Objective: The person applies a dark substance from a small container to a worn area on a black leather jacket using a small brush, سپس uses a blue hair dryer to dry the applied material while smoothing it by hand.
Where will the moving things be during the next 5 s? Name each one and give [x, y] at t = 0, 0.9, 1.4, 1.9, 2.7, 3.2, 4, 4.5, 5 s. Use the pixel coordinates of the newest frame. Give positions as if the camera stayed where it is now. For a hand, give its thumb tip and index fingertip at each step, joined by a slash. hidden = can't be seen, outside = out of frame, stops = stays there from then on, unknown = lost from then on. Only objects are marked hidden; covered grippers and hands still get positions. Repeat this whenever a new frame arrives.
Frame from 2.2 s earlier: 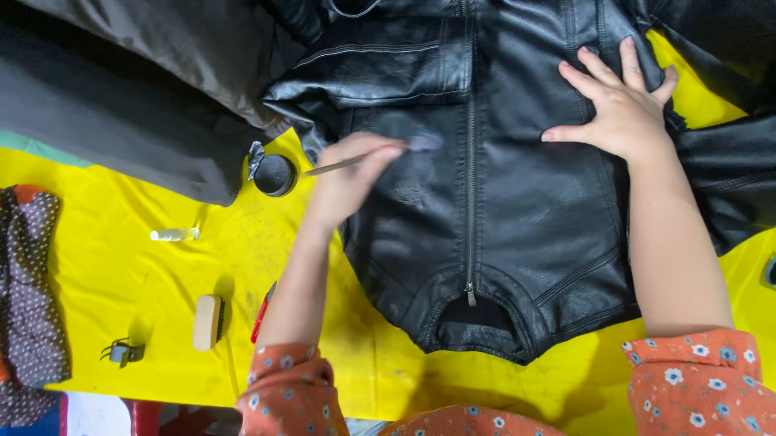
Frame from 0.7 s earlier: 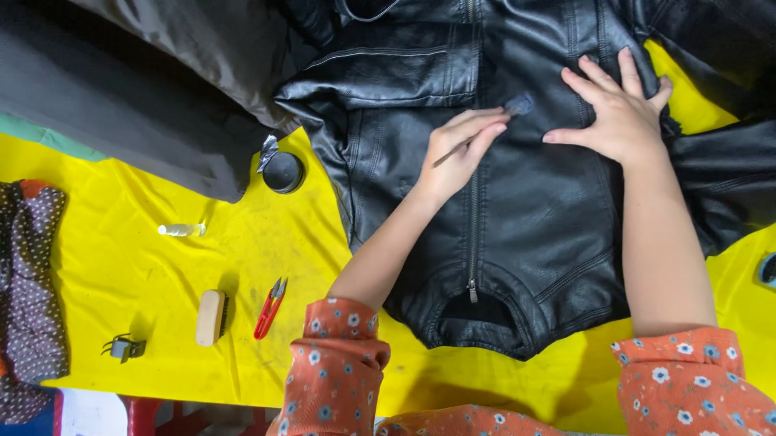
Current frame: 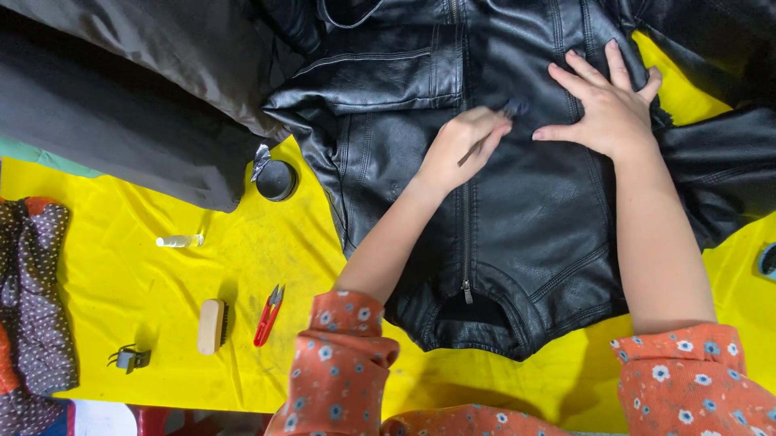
wooden stick applicator with dark swab tip: [491, 133] [513, 150] [508, 139] [506, 131] [513, 135] [498, 134] [491, 126] [320, 278] [326, 257]
left hand: [505, 134]/[510, 132] [530, 143]/[530, 149] [524, 134]/[524, 129] [519, 125]/[520, 127] [525, 132]/[526, 129] [510, 140]/[511, 138] [502, 126]/[504, 123] [313, 273]/[327, 269] [329, 244]/[343, 241]
right hand: [532, 137]/[548, 70] [536, 141]/[551, 72] [536, 140]/[553, 70] [536, 140]/[553, 70] [535, 142]/[551, 72] [536, 140]/[551, 70] [533, 142]/[550, 73] [562, 101]/[559, 73] [505, 151]/[500, 129]

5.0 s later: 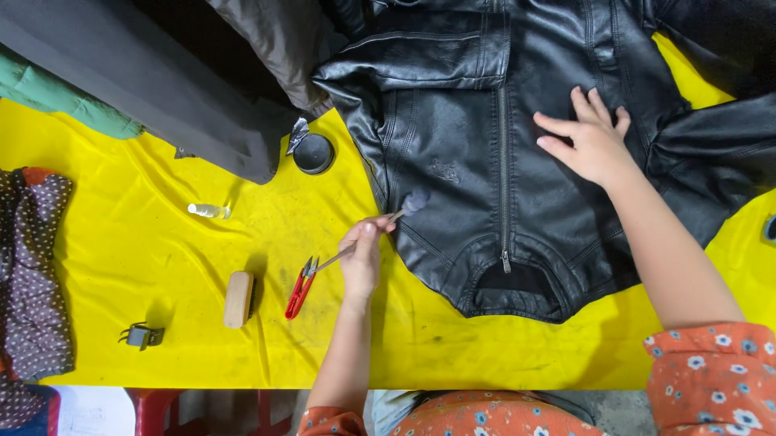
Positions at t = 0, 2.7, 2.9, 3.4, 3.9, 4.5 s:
wooden stick applicator with dark swab tip: [370, 235] [551, 189] [649, 191] [664, 207] [358, 204] [354, 200]
blue hair dryer: [771, 228] outside outside outside [731, 13] [656, 26]
left hand: [373, 222]/[387, 219] [605, 256]/[605, 167] [677, 269]/[718, 184] [691, 272]/[733, 218] [383, 211]/[387, 191] [370, 205]/[385, 194]
right hand: [541, 138]/[535, 118] [774, 275]/[762, 270] outside/[747, 287] [749, 290]/outside [704, 74]/[708, 85] [654, 75]/[661, 85]

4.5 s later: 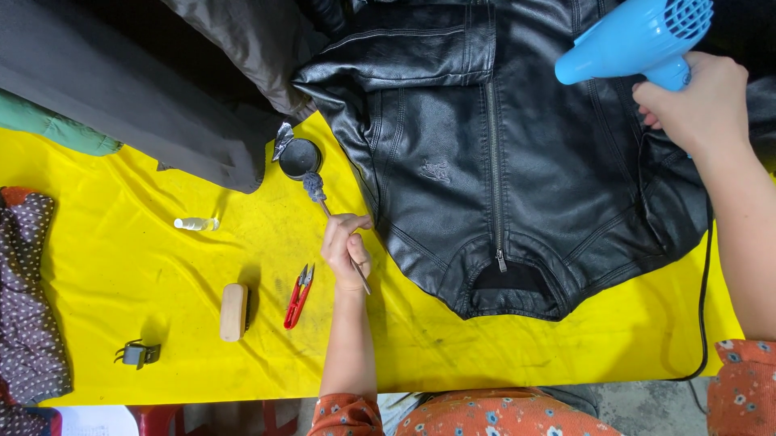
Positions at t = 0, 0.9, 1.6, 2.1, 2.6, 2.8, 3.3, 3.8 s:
blue hair dryer: [639, 42] [613, 35] [601, 49] [605, 21] [595, 28] [576, 58] [564, 66] [600, 17]
right hand: [639, 87]/[647, 96] [621, 77]/[643, 95] [617, 89]/[637, 105] [628, 57]/[642, 75] [617, 65]/[633, 76] [603, 94]/[617, 102] [595, 101]/[615, 106] [623, 55]/[649, 64]

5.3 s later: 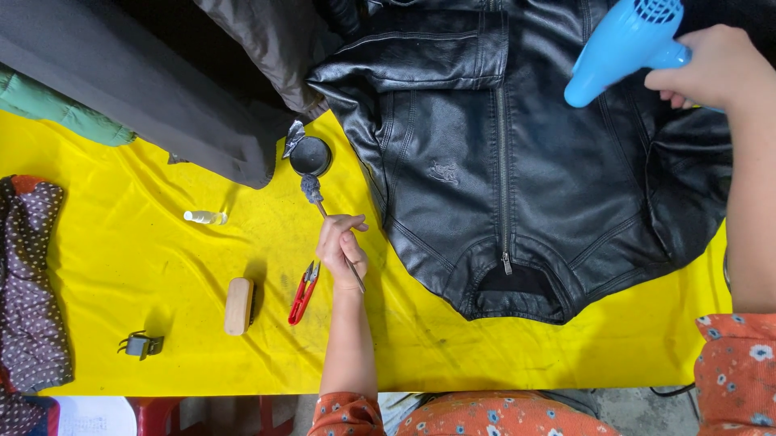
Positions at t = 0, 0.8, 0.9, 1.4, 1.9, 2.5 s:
blue hair dryer: [624, 46] [581, 46] [585, 40] [561, 72] [551, 119] [554, 102]
right hand: [655, 84]/[667, 91] [607, 88]/[617, 92] [609, 83]/[621, 89] [595, 108]/[612, 115] [586, 142]/[608, 139] [589, 127]/[609, 126]

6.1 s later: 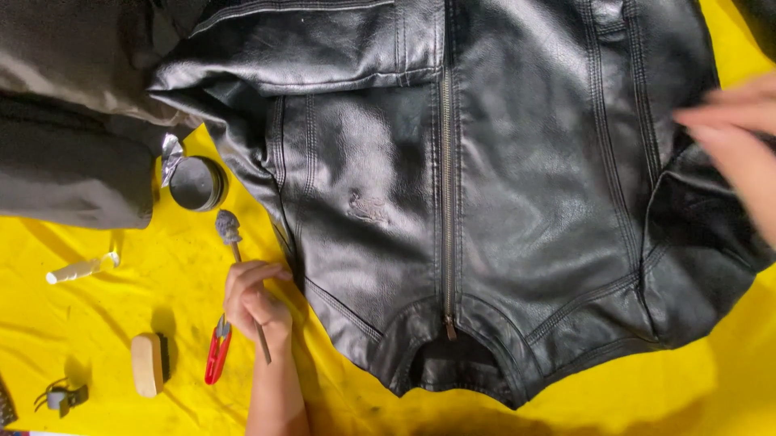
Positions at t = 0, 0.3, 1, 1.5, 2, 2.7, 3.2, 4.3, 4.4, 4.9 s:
wooden stick applicator with dark swab tip: [244, 282] [234, 291] [226, 281] [223, 278] [222, 277] [223, 274] [221, 274] [202, 233] [183, 218] [193, 199]
left hand: [248, 297]/[279, 269] [231, 297]/[270, 282] [220, 295]/[258, 281] [216, 299]/[254, 281] [213, 303]/[252, 283] [212, 301]/[254, 280] [212, 301]/[254, 279] [197, 230]/[208, 222] [188, 208]/[198, 210] [202, 193]/[191, 176]
right hand: [708, 126]/[688, 116] [544, 64]/[574, 25] [550, 29]/[565, 38] [546, 25]/[565, 38] [495, 117]/outside [533, 38]/outside [502, 63]/[512, 24] [513, 56]/[524, 9] [452, 73]/[455, 23] [224, 182]/[172, 82]

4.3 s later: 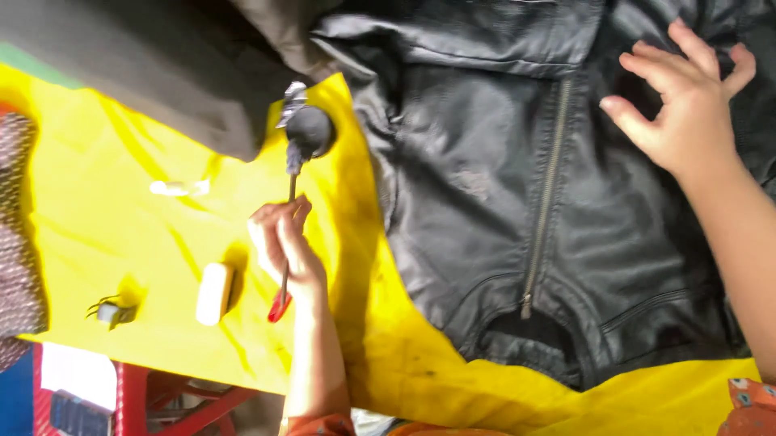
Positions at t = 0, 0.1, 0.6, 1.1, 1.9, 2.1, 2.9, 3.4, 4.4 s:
wooden stick applicator with dark swab tip: [290, 218] [278, 200] [287, 184] [292, 186] [247, 200] [252, 200] [431, 133] [562, 108] [583, 109]
left hand: [287, 214]/[297, 208] [285, 192]/[292, 196] [297, 180]/[290, 163] [306, 181]/[303, 167] [222, 214]/[236, 204] [224, 212]/[236, 204] [416, 125]/[434, 123] [580, 117]/[587, 109] [607, 114]/[597, 121]
right hand: [606, 104]/[623, 65] [558, 110]/[571, 67] [307, 173]/[294, 74] [310, 166]/[298, 74] [334, 155]/[324, 54] [418, 143]/[440, 35] [662, 116]/[729, 52] [560, 139]/[665, 33] [557, 139]/[668, 30]

